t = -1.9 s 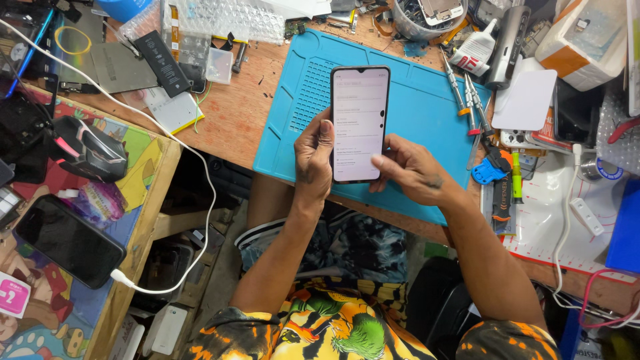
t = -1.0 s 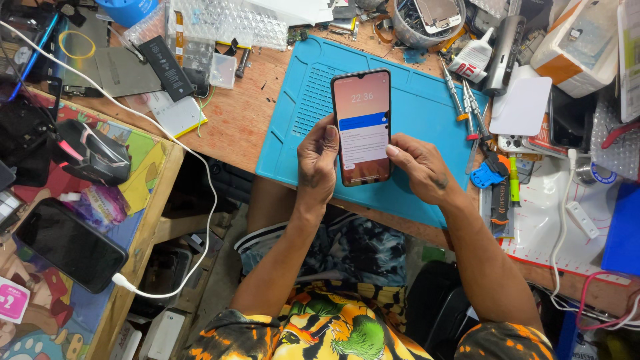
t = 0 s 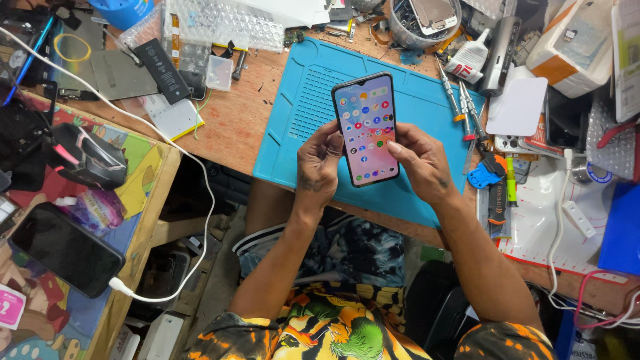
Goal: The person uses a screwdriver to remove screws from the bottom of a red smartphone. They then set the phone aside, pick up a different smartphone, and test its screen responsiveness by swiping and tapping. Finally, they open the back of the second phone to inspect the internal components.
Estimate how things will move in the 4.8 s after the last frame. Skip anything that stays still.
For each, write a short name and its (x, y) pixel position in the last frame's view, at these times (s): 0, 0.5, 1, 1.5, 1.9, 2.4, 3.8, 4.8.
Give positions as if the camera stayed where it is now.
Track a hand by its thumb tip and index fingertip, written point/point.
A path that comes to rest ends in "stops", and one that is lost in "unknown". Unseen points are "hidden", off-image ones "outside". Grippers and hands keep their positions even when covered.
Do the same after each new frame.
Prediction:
backless smartphone with lit screen: (366, 130) (379, 137) (374, 145) (371, 152) (371, 152) (373, 152) (369, 158) (372, 161)
blue pry tool: (484, 175) (484, 175) (484, 175) (484, 175) (484, 175) (484, 175) (488, 177) (420, 135)
left hand: (342, 135)/(349, 118) (357, 144)/(363, 128) (348, 138)/(357, 127) (345, 137)/(356, 130) (346, 138)/(357, 129) (353, 140)/(361, 133) (360, 150)/(355, 139) (372, 162)/(364, 139)
right hand: (393, 145)/(382, 129) (400, 133)/(390, 125) (409, 136)/(397, 120) (403, 139)/(397, 121) (402, 140)/(395, 124) (402, 139)/(394, 125) (477, 191)/(487, 166) (409, 144)/(436, 116)

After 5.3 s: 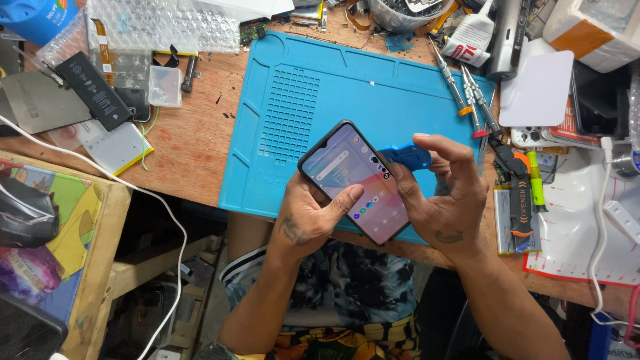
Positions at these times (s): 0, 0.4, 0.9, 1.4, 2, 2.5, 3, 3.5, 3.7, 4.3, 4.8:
backless smartphone with lit screen: (358, 183) (357, 184) (356, 185) (355, 184) (354, 186) (354, 185) (348, 186) (340, 185) (340, 186) stops
blue pry tool: (406, 157) (403, 157) (403, 159) (404, 160) (404, 159) (403, 161) (402, 160) (393, 164) (394, 166) stops
left hand: (358, 189)/(353, 166) (358, 190)/(351, 162) (359, 191)/(349, 160) (355, 190)/(351, 162) (356, 189)/(348, 159) (356, 191)/(349, 162) (351, 183)/(350, 169) (353, 163)/(350, 162) stops
right hand: (394, 170)/(421, 140) (392, 169)/(417, 139) (391, 171)/(416, 142) (395, 175)/(418, 149) (394, 174)/(417, 147) (393, 174)/(415, 146) (394, 172)/(413, 141) (381, 171)/(405, 151) stops

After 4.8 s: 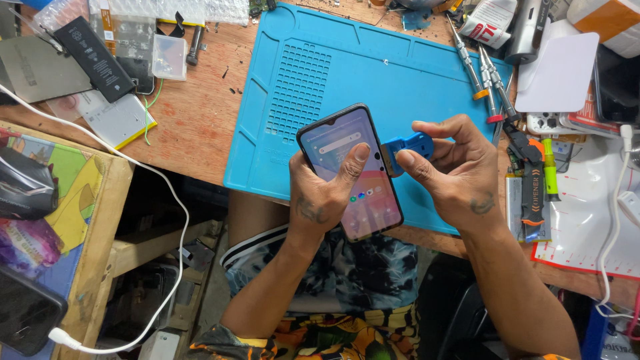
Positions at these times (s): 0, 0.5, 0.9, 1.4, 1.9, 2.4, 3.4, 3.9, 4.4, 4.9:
backless smartphone with lit screen: (350, 172) (349, 170) (361, 165) (398, 174) (401, 183) (399, 182) (398, 180) (398, 180) (398, 175) (397, 171)
blue pry tool: (408, 152) (409, 150) (426, 143) (430, 129) stops
left hand: (367, 147)/(365, 146) (365, 147)/(363, 145) (347, 142)/(354, 145) (349, 163)/(361, 138) (374, 164)/(382, 154) (376, 165)/(382, 156) (373, 169)/(382, 151) (379, 167)/(384, 154) (377, 168)/(378, 158) (380, 167)/(379, 157)
right hand: (405, 157)/(418, 133) (406, 153)/(421, 126) (429, 129)/(438, 105) (428, 170)/(422, 153) (426, 171)/(417, 152) (422, 170)/(414, 151) (422, 167)/(414, 151) (422, 167)/(414, 150) (423, 168)/(417, 149) (418, 164)/(416, 149)

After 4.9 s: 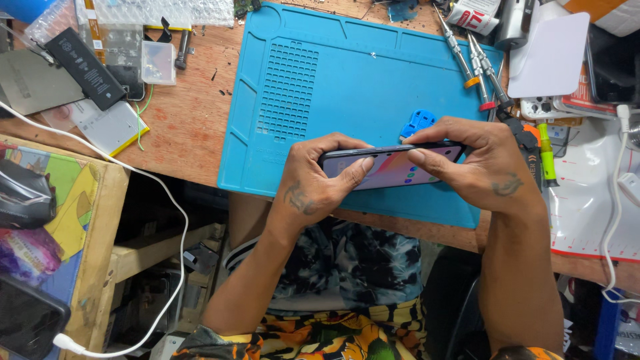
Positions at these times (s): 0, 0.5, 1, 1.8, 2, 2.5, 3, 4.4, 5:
backless smartphone with lit screen: (390, 167) (388, 168) (387, 168) (382, 166) (381, 165) (381, 166) (379, 167) (388, 171) (371, 114)
left hand: (372, 163)/(371, 153) (374, 167)/(373, 153) (375, 165)/(373, 149) (354, 141)/(364, 145) (340, 134)/(366, 145) (343, 138)/(366, 147) (361, 148)/(363, 145) (369, 171)/(368, 153) (339, 137)/(344, 133)
right hand: (411, 159)/(409, 144) (402, 159)/(409, 146) (386, 147)/(414, 144) (391, 151)/(401, 138) (390, 150)/(403, 139) (384, 150)/(404, 139) (370, 143)/(407, 139) (406, 170)/(405, 152) (411, 124)/(411, 103)

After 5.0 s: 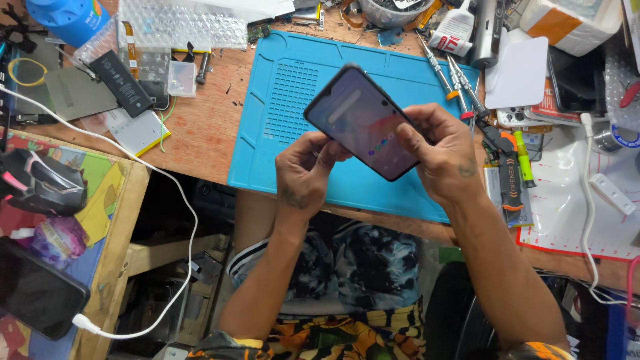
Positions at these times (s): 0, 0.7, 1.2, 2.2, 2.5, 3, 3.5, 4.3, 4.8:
backless smartphone with lit screen: (365, 123) (348, 117) (348, 115) (350, 126) (350, 127) (337, 132) (337, 125) (350, 127) (350, 128)
left hand: (337, 142)/(342, 139) (318, 118)/(319, 92) (312, 126)/(316, 93) (332, 132)/(326, 96) (331, 132)/(327, 99) (303, 114)/(313, 130) (301, 116)/(307, 96) (315, 121)/(318, 96) (313, 121)/(317, 97)
right hand: (400, 131)/(400, 114) (372, 149)/(372, 108) (347, 183)/(377, 99) (349, 205)/(372, 105) (348, 206)/(370, 105) (338, 215)/(368, 106) (345, 197)/(372, 107) (372, 141)/(372, 131) (374, 140)/(372, 132)

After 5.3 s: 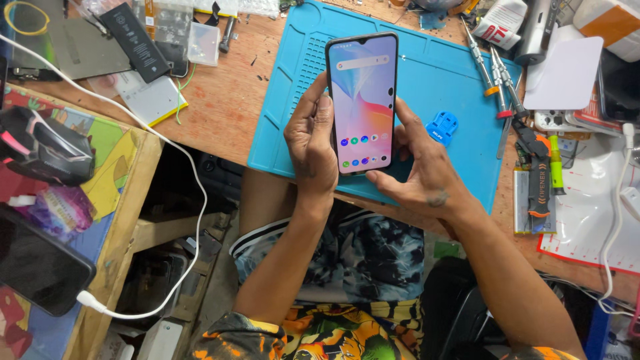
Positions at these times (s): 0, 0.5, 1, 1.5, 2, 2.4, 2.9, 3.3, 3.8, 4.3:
backless smartphone with lit screen: (362, 104) (362, 104) (361, 107) (359, 104) (375, 102) (368, 117) (367, 115) (372, 121) (367, 117) (365, 119)
blue pry tool: (442, 127) (442, 127) (442, 127) (442, 127) (442, 127) (442, 127) (442, 123) (468, 107) (470, 102) (472, 97)
left hand: (324, 98)/(331, 71) (324, 102)/(331, 72) (323, 101)/(329, 73) (322, 96)/(327, 68) (405, 107)/(331, 58) (358, 114)/(372, 82) (347, 121)/(382, 84) (371, 129)/(369, 80) (344, 117)/(382, 86) (332, 120)/(363, 110)
right hand: (369, 174)/(396, 94) (359, 177)/(396, 93) (374, 178)/(395, 98) (374, 177)/(395, 93) (393, 185)/(409, 87) (408, 174)/(425, 82) (436, 139)/(441, 109) (462, 123)/(471, 103) (437, 113)/(442, 89) (414, 119)/(403, 108)

